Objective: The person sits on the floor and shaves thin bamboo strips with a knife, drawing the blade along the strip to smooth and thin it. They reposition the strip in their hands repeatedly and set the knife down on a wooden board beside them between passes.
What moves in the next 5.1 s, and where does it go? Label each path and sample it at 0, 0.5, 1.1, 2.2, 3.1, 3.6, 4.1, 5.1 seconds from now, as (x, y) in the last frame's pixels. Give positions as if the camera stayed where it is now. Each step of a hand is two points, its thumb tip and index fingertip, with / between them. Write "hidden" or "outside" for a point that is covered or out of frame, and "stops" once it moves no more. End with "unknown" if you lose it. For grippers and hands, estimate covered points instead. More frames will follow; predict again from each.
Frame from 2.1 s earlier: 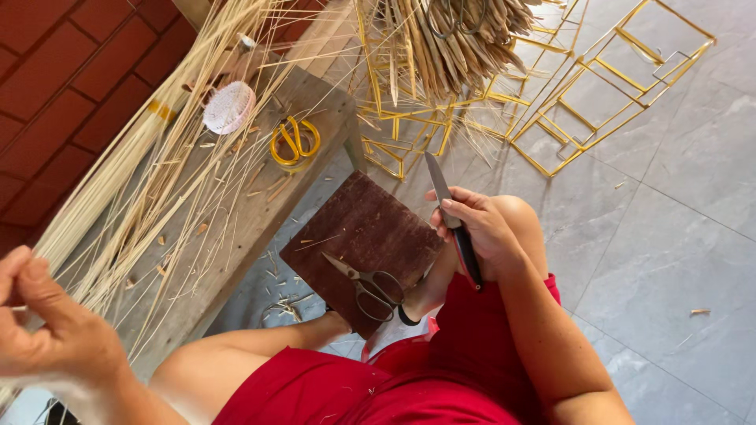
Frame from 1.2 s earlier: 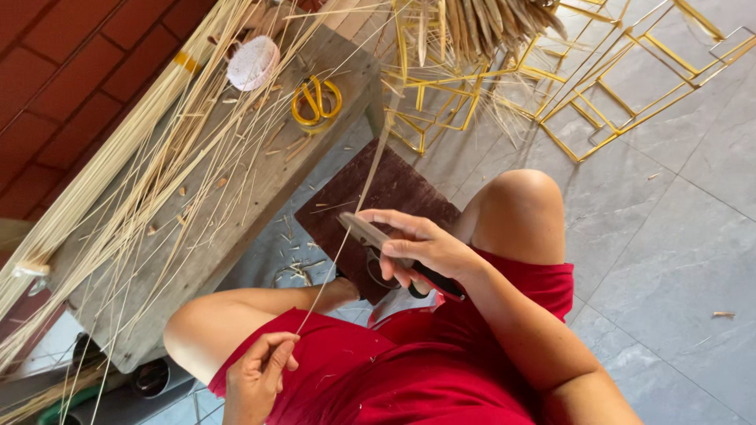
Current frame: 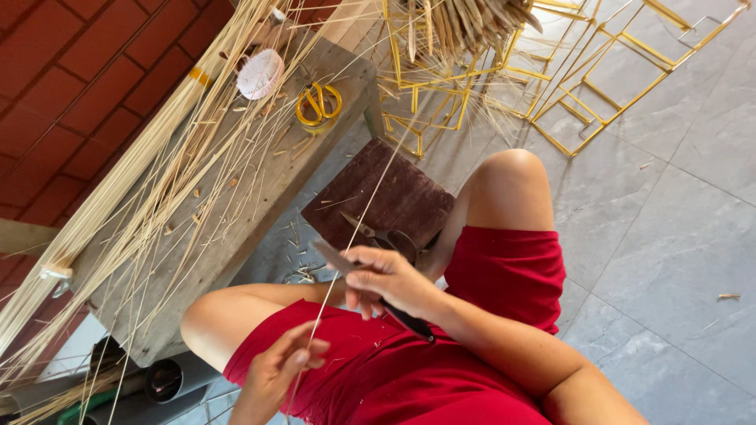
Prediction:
black-handled knife: (373, 290) (412, 258) (410, 269) (441, 283) (429, 292) (444, 280) (465, 261) (441, 277)
thin bamboo strip: (347, 250) (377, 245) (383, 245) (387, 256) (381, 271) (390, 280) (388, 281) (393, 279)
left hand: (300, 353)/(311, 327) (304, 342)/(317, 336) (334, 312)/(346, 307) (345, 309)/(357, 306) (363, 295)/(376, 296) (372, 302)/(381, 301) (359, 310)/(369, 310) (374, 304)/(385, 298)
right hand: (354, 273)/(337, 262) (400, 242)/(385, 229) (396, 255)/(382, 239) (436, 274)/(416, 244) (411, 285)/(392, 266) (426, 268)/(417, 244) (448, 250)/(439, 225) (428, 267)/(416, 245)

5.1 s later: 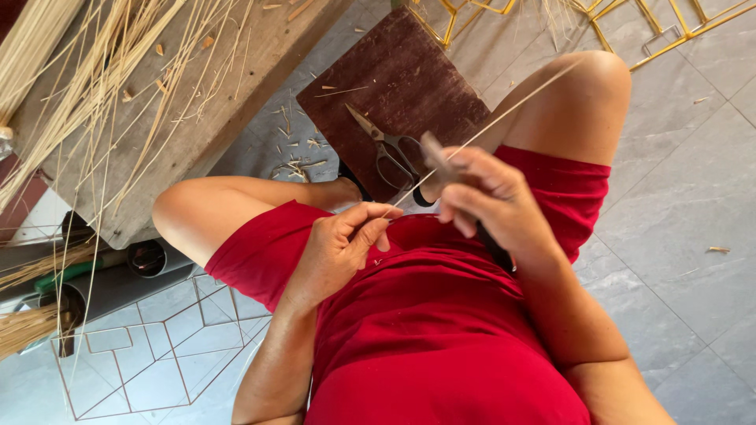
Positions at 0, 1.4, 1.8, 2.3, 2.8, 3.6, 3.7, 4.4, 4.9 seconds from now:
black-handled knife: (465, 201) (463, 199) (450, 215) (452, 211) (471, 196) (467, 202) (450, 214) (506, 174) (469, 197)
thin bamboo strip: (408, 195) (414, 190) (419, 187) (409, 192) (418, 192) (415, 197) (413, 194) (448, 170) (445, 168)
left hand: (380, 220)/(394, 214) (381, 215)/(394, 215) (387, 212)/(400, 209) (386, 218)/(395, 218) (390, 217)/(401, 214) (395, 216)/(403, 217) (395, 214)/(405, 213) (388, 218)/(395, 221) (386, 218)/(394, 222)
right hand: (452, 187)/(441, 158) (447, 186)/(435, 164) (441, 198)/(429, 164) (438, 197)/(427, 173) (457, 182)/(446, 163) (456, 186)/(446, 160) (436, 197)/(423, 176) (486, 153)/(476, 129) (451, 181)/(443, 162)

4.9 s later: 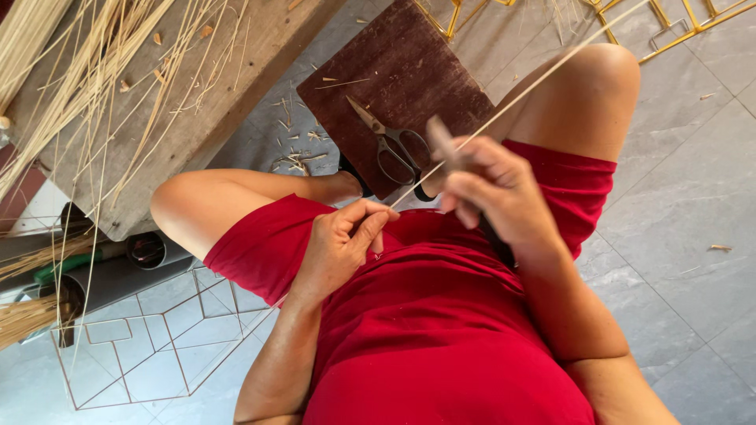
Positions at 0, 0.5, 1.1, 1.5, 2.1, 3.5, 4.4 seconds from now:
black-handled knife: (470, 191) (461, 189) (456, 193) (447, 204) (493, 173) (443, 226) (436, 255)
thin bamboo strip: (446, 162) (443, 158) (442, 153) (444, 157) (452, 154) (454, 111) (435, 101)
left hand: (386, 213)/(394, 217) (386, 209)/(394, 212) (382, 213)/(393, 213) (389, 207)/(399, 206) (388, 210)/(398, 211) (391, 195)/(399, 192) (383, 184)/(397, 183)
right hand: (452, 175)/(445, 156) (451, 177)/(441, 150) (438, 181)/(427, 160) (436, 187)/(425, 163) (472, 153)/(462, 130) (423, 215)/(412, 169) (422, 261)/(397, 238)

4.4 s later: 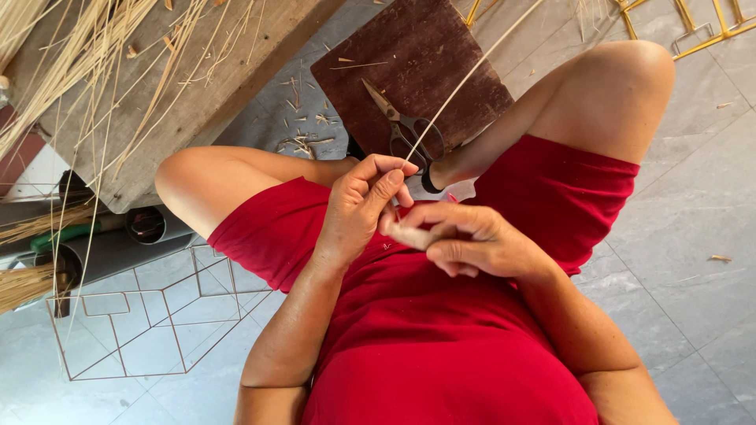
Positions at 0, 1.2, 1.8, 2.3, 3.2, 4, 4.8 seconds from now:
black-handled knife: (446, 248) (456, 188) (467, 179) (490, 180) (499, 172) (526, 161) (568, 145)
thin bamboo strip: (458, 89) (484, 95) (481, 97) (503, 109) (512, 108) (528, 105) (493, 128)
left hand: (397, 172)/(412, 172) (378, 192)/(386, 188) (372, 201)/(380, 196) (389, 207)/(397, 205) (392, 209)/(394, 208) (339, 215)/(346, 215) (327, 170)/(312, 133)
right hand: (432, 254)/(408, 229) (447, 171)/(440, 141) (448, 164)/(440, 137) (460, 166)/(452, 139) (477, 153)/(468, 133) (526, 119)/(520, 102) (562, 109)/(559, 82)

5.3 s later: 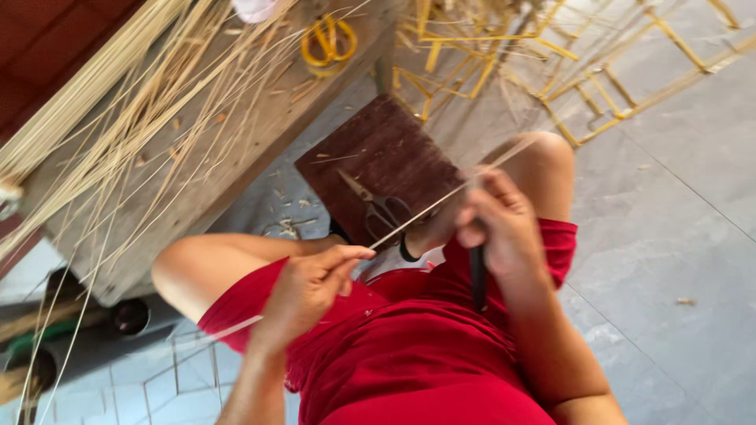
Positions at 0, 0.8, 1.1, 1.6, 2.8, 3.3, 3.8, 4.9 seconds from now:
black-handled knife: (476, 236) (588, 139) (519, 102) (522, 109) (477, 123) (472, 123) (488, 118) (487, 110)
thin bamboo strip: (408, 223) (112, 128) outside hidden hidden hidden hidden hidden
thin bamboo strip: hidden hidden hidden hidden hidden hidden (225, 31) (147, 48)
right hand: (477, 194)/(469, 177) (590, 56)/(587, 49) (531, 53)/(525, 43) (520, 71)/(514, 67) (467, 83)/(458, 75) (461, 82)/(452, 76) (478, 81)/(471, 75) (477, 73)/(469, 68)

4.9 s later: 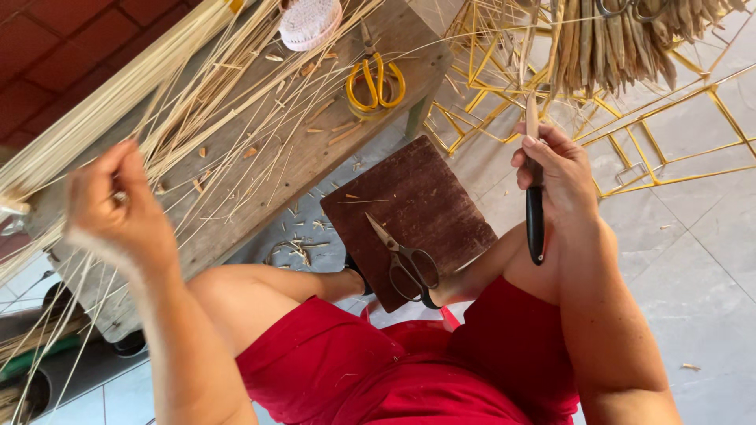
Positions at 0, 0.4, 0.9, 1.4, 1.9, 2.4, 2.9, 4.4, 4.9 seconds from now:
black-handled knife: (534, 177) (515, 203) (454, 298) (446, 309) (560, 287) (602, 293) (538, 318) (458, 357) (469, 364)
thin bamboo strip: (189, 85) (241, 192) (420, 268) (430, 271) (422, 299) (441, 304) (435, 315) (454, 312) (446, 320)
left hand: (132, 152)/(127, 148) (164, 298)/(165, 292) (342, 342)/(348, 334) (364, 328)/(372, 323) (276, 357)/(285, 352) (271, 358)/(284, 342) (360, 347)/(369, 340) (403, 353)/(411, 352) (393, 356)/(400, 353)
right hand: (529, 138)/(521, 131) (501, 171)/(490, 162) (436, 281)/(419, 255) (432, 291)/(423, 271) (564, 260)/(562, 241) (616, 267)/(615, 245) (536, 287)/(528, 265) (448, 346)/(431, 318) (463, 346)/(448, 308)

